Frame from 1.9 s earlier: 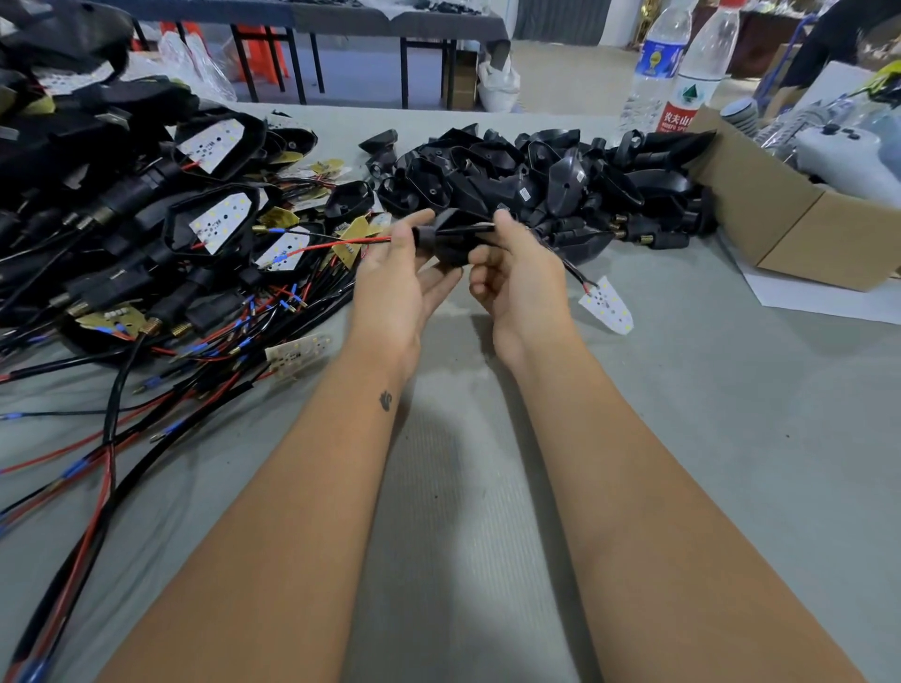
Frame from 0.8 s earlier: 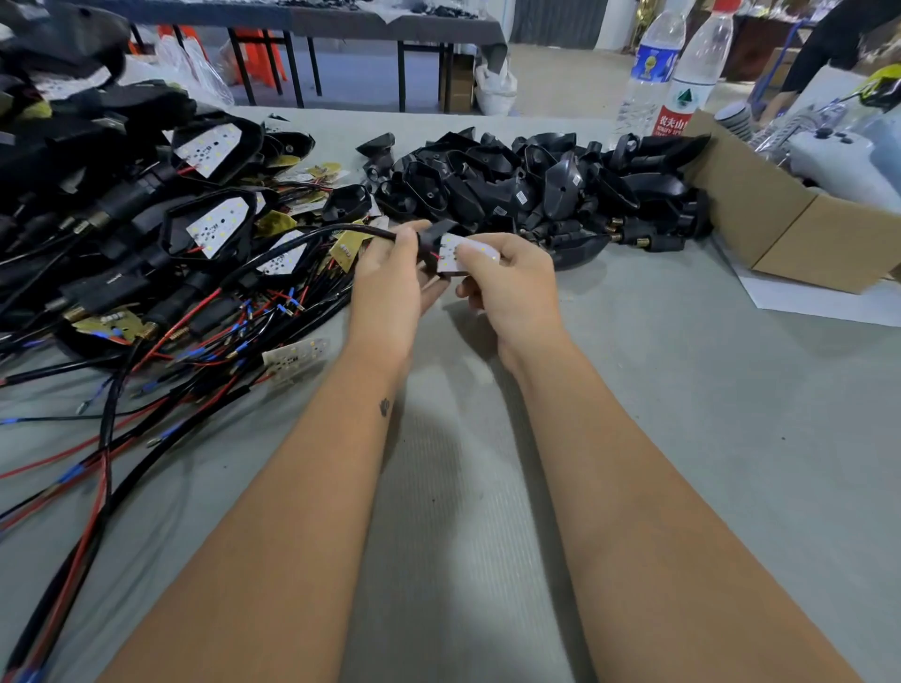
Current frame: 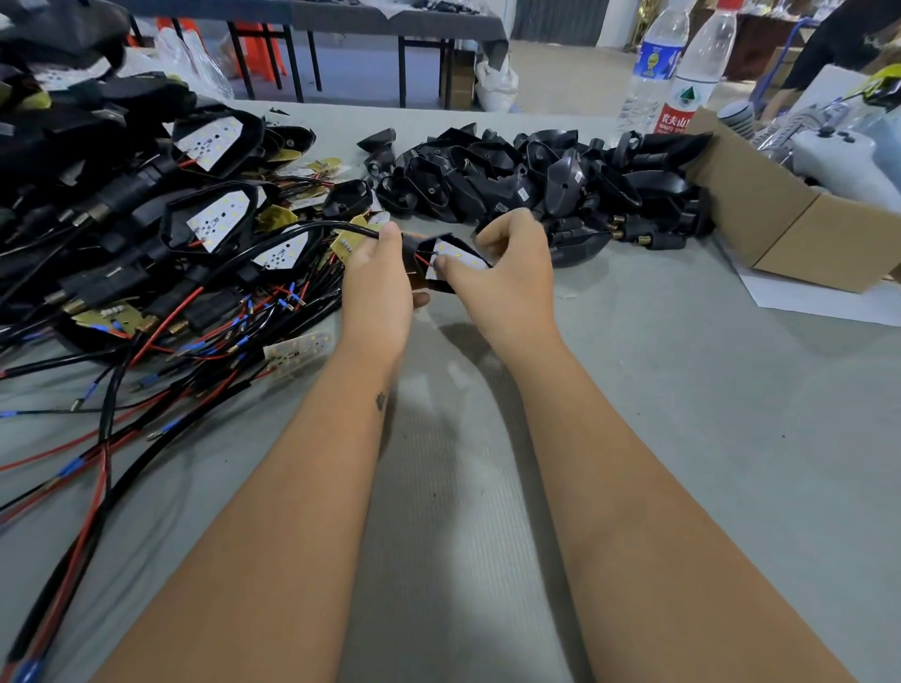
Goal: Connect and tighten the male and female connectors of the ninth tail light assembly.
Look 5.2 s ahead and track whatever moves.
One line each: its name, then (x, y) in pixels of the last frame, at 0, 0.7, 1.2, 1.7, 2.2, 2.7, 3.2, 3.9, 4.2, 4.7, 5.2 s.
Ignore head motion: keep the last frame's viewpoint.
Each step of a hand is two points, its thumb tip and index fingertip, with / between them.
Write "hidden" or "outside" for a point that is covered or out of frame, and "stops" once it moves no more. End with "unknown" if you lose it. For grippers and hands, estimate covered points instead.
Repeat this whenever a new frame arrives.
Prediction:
black tail light assembly with LED board and cable: (448, 262) (466, 370) (525, 379) (517, 417) (485, 457) (487, 465) (495, 466) (496, 484) stops
black cylindrical connector stem: hidden hidden hidden hidden hidden hidden hidden (513, 257) (523, 223) (511, 231) (512, 244)
left hand: (384, 226)/(417, 241) (488, 291)/(467, 327) (405, 219)/(431, 235) (329, 230)/(366, 228) (385, 234)/(406, 241) (413, 239)/(431, 240) (412, 246)/(434, 250) (432, 240)/(444, 239) (437, 270)/(449, 275) (437, 252)/(432, 264) (436, 250)/(430, 256)
right hand: (440, 256)/(476, 248) (451, 239)/(437, 255) (475, 245)/(461, 260) (428, 342)/(427, 347) (414, 293)/(410, 306) (519, 277)/(507, 255) (515, 269)/(507, 265) (511, 239)/(522, 251) (516, 227)/(516, 217) (521, 221)/(497, 225) (510, 228)/(502, 226)

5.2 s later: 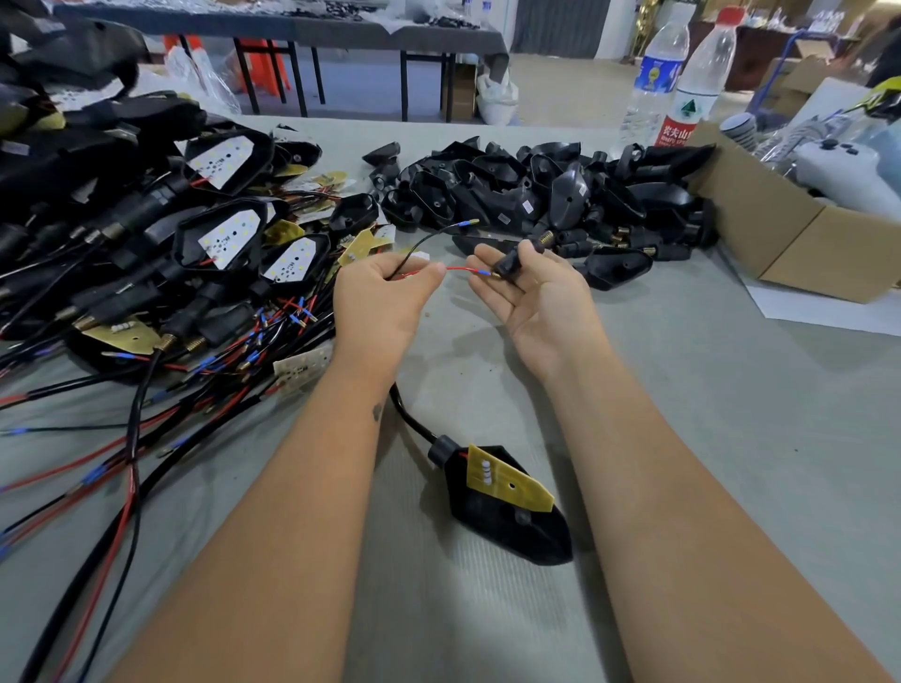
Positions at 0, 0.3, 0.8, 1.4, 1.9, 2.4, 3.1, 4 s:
black tail light assembly with LED board and cable: (507, 501) (506, 501) (506, 500) (508, 512) (494, 523) (500, 519) (497, 517) (479, 528)
black cylindrical connector stem: (518, 258) (513, 253) (496, 240) (461, 265) (463, 265) (454, 267) (480, 262) (503, 257)
left hand: (442, 264)/(436, 270) (434, 255)/(436, 261) (438, 252)/(441, 267) (421, 255)/(454, 258) (437, 253)/(455, 281) (432, 250)/(453, 273) (442, 262)/(456, 257) (401, 245)/(412, 219)
right hand: (517, 242)/(508, 239) (513, 237)/(494, 242) (495, 242)/(497, 227) (456, 264)/(448, 254) (517, 243)/(498, 236) (461, 261)/(463, 244) (506, 244)/(485, 237) (530, 252)/(513, 245)

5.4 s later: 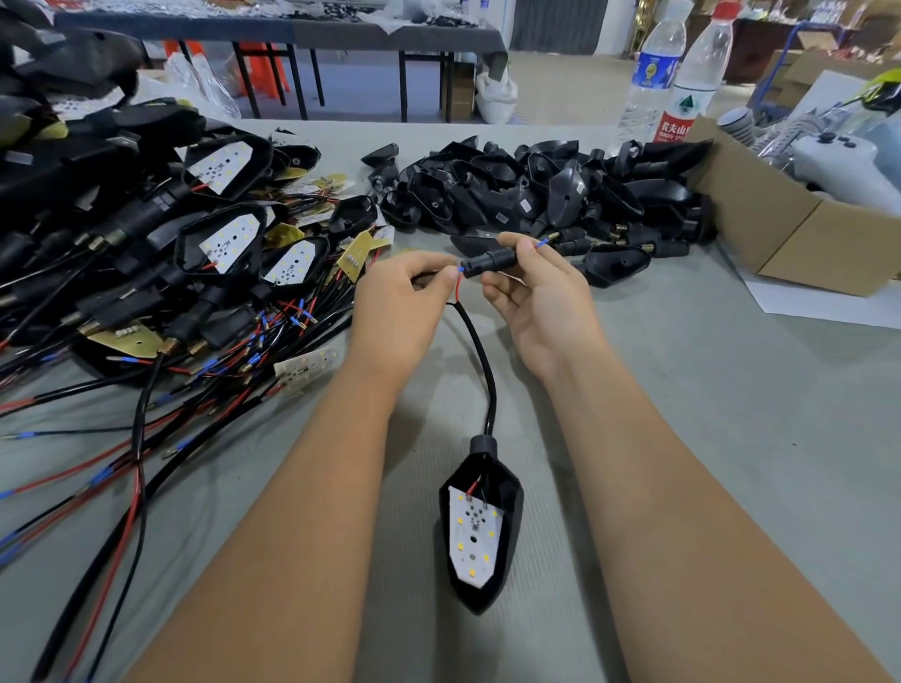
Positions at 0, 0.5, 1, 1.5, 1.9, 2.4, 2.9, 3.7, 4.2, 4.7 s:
black tail light assembly with LED board and cable: (480, 528) (479, 527) (494, 525) (523, 539) (521, 539) (521, 540) (522, 540) (517, 513) (491, 487) (445, 477)
black cylindrical connector stem: (490, 260) (490, 263) (487, 264) (489, 264) (484, 263) (482, 264) (492, 255) (519, 248) (517, 247) (500, 256)
left hand: (451, 266)/(458, 262) (447, 264)/(451, 258) (439, 268)/(448, 279) (465, 275)/(470, 275) (457, 267)/(459, 275) (449, 259)/(457, 257) (463, 273)/(471, 270) (457, 286)/(476, 283) (462, 285)/(477, 271) (459, 277)/(472, 270)
right hand: (517, 244)/(497, 240) (489, 260)/(502, 242) (484, 272)/(500, 248) (480, 267)/(497, 245) (482, 263)/(487, 251) (476, 262)/(486, 251) (485, 251)/(495, 247) (517, 241)/(518, 230) (528, 238)/(530, 225) (530, 239)/(498, 243)

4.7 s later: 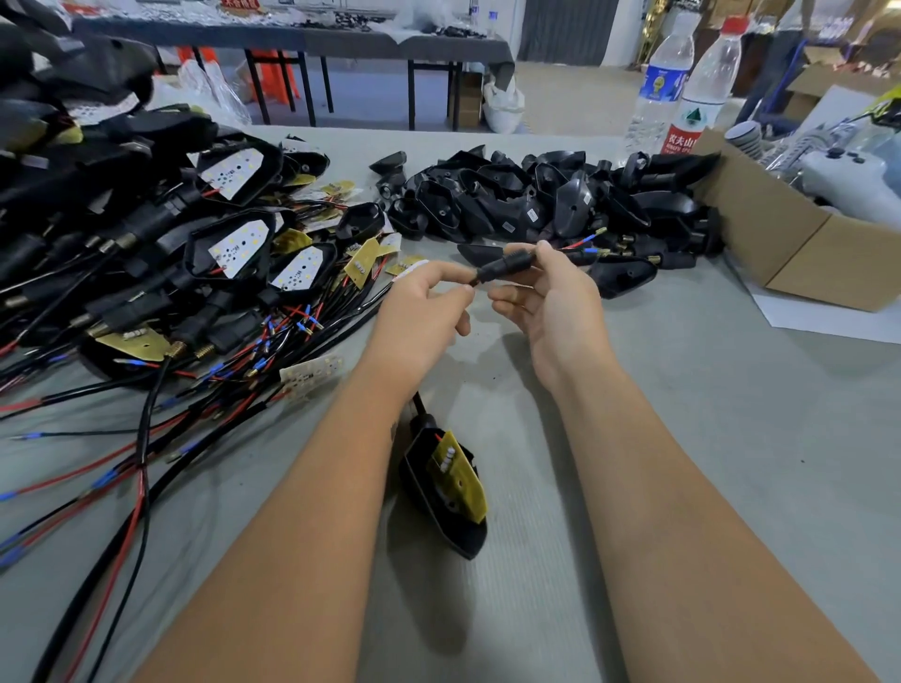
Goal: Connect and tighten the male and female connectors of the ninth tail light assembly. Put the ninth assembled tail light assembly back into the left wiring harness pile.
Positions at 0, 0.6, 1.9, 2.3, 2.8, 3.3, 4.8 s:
black tail light assembly with LED board and cable: (446, 486) (448, 481) (421, 380) (419, 370) (428, 387) (471, 287) (394, 254)
black cylindrical connector stem: (505, 265) (481, 281) (465, 305) (451, 285) (458, 292) (551, 259) (490, 256)
left hand: (464, 286)/(477, 279) (443, 263)/(461, 274) (463, 297)/(471, 328) (452, 279)/(468, 310) (399, 270)/(416, 279) (483, 316)/(475, 281) (375, 243)/(380, 234)
right hand: (536, 248)/(504, 252) (467, 264)/(469, 282) (587, 234)/(563, 215) (480, 256)/(472, 274) (432, 323)/(432, 289) (511, 259)/(534, 261) (536, 260)/(534, 251)

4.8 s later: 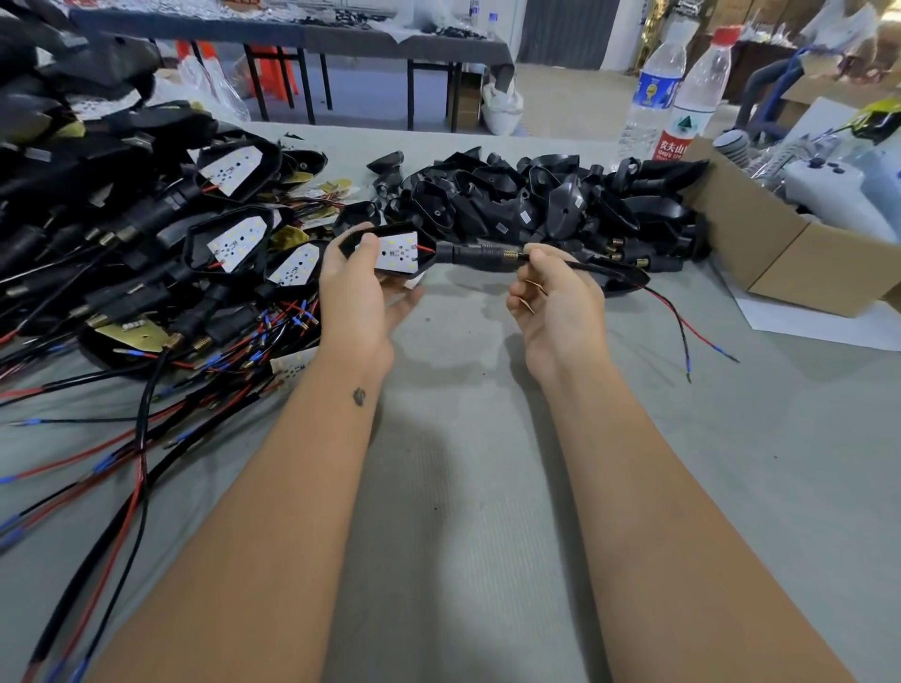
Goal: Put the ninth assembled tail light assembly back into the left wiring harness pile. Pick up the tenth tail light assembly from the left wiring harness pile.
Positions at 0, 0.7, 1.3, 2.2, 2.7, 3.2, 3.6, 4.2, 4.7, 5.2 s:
black tail light assembly with LED board and cable: (390, 252) (179, 118) (220, 151) (232, 149) stops
black cylindrical connector stem: (483, 256) (206, 218) hidden hidden hidden hidden hidden hidden hidden hidden
white LED board with black cable: hidden hidden hidden (526, 298) (506, 252) (567, 235) (590, 252) (564, 261) (609, 311) (618, 307)
black tail light housing shell: (619, 279) (619, 279) (619, 279) (619, 279) (619, 279) (619, 279) (602, 274) (523, 280) (458, 286) (450, 287)
left hand: (372, 241)/(376, 233) (181, 131)/(182, 110) (187, 166)/(224, 177) (433, 250)/(447, 263) (430, 272)/(442, 268) (459, 282)/(466, 297) (465, 290)/(464, 312) (456, 271)/(457, 273) (463, 305)/(434, 264) (431, 293)/(429, 275)
right hand: (528, 261)/(525, 253) (215, 300)/(201, 277) (222, 260)/(198, 253) (446, 293)/(440, 267) (514, 254)/(515, 260) (531, 244)/(516, 264) (570, 264)/(562, 276) (462, 267)/(453, 274) (495, 248)/(484, 260) (494, 257)/(483, 256)

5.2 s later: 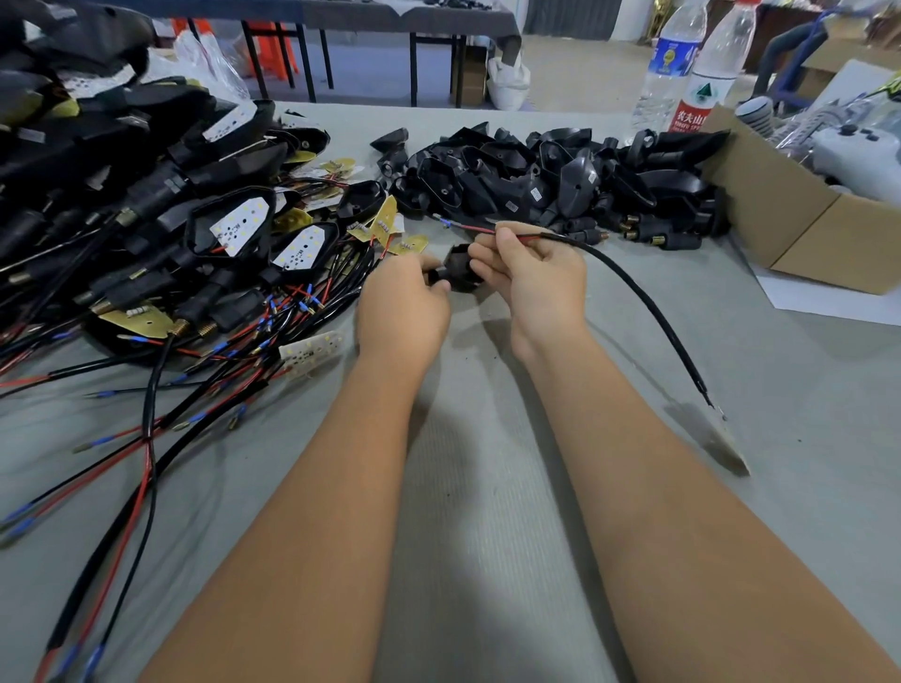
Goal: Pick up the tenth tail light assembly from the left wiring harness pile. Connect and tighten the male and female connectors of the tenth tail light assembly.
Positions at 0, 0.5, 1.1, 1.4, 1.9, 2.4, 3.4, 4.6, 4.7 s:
white LED board with black cable: (633, 286) (642, 290) (632, 290) (638, 292) (626, 298) (626, 293) (635, 286) (549, 251) (541, 248)
black tail light housing shell: (458, 268) (448, 243) (453, 249) (463, 270) (450, 241) (458, 243) (450, 255) (463, 239) (460, 242)
left hand: (439, 274)/(436, 256) (423, 261)/(414, 236) (427, 256)/(430, 226) (435, 255)/(413, 227) (427, 251)/(419, 216) (433, 246)/(413, 203) (427, 231)/(442, 236) (428, 228)/(449, 225) (420, 229)/(445, 224)
right hand: (503, 236)/(492, 234) (509, 243)/(501, 240) (500, 250)/(499, 244) (502, 250)/(508, 238) (479, 252)/(471, 243) (477, 261)/(469, 254) (455, 255)/(453, 249) (475, 235)/(474, 252) (474, 236)/(470, 250)

